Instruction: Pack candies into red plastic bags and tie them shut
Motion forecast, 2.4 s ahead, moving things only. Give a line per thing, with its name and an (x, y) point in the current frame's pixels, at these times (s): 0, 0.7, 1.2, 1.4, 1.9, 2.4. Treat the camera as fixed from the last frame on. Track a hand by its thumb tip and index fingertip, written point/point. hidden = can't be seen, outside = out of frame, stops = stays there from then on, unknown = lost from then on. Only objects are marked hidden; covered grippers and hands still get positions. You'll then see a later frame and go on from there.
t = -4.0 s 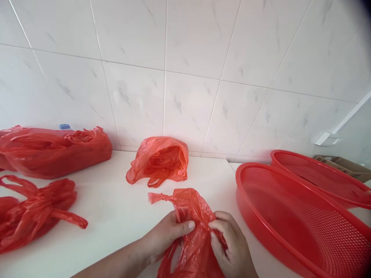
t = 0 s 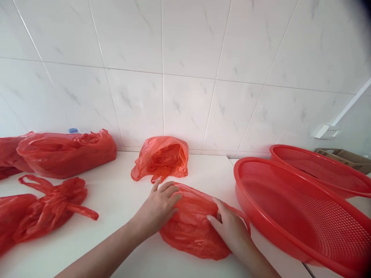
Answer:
red plastic bag: (196, 222) (192, 220) stops
red plastic colander basket: (322, 170) (322, 170) (322, 170) (322, 170) (322, 170) outside
left hand: (173, 206)/(183, 203) (168, 211)/(172, 198) (168, 212)/(172, 193) stops
right hand: (212, 215)/(210, 198) (211, 218)/(209, 201) (211, 217)/(210, 200) (211, 217)/(210, 199) (234, 236)/(226, 222) outside

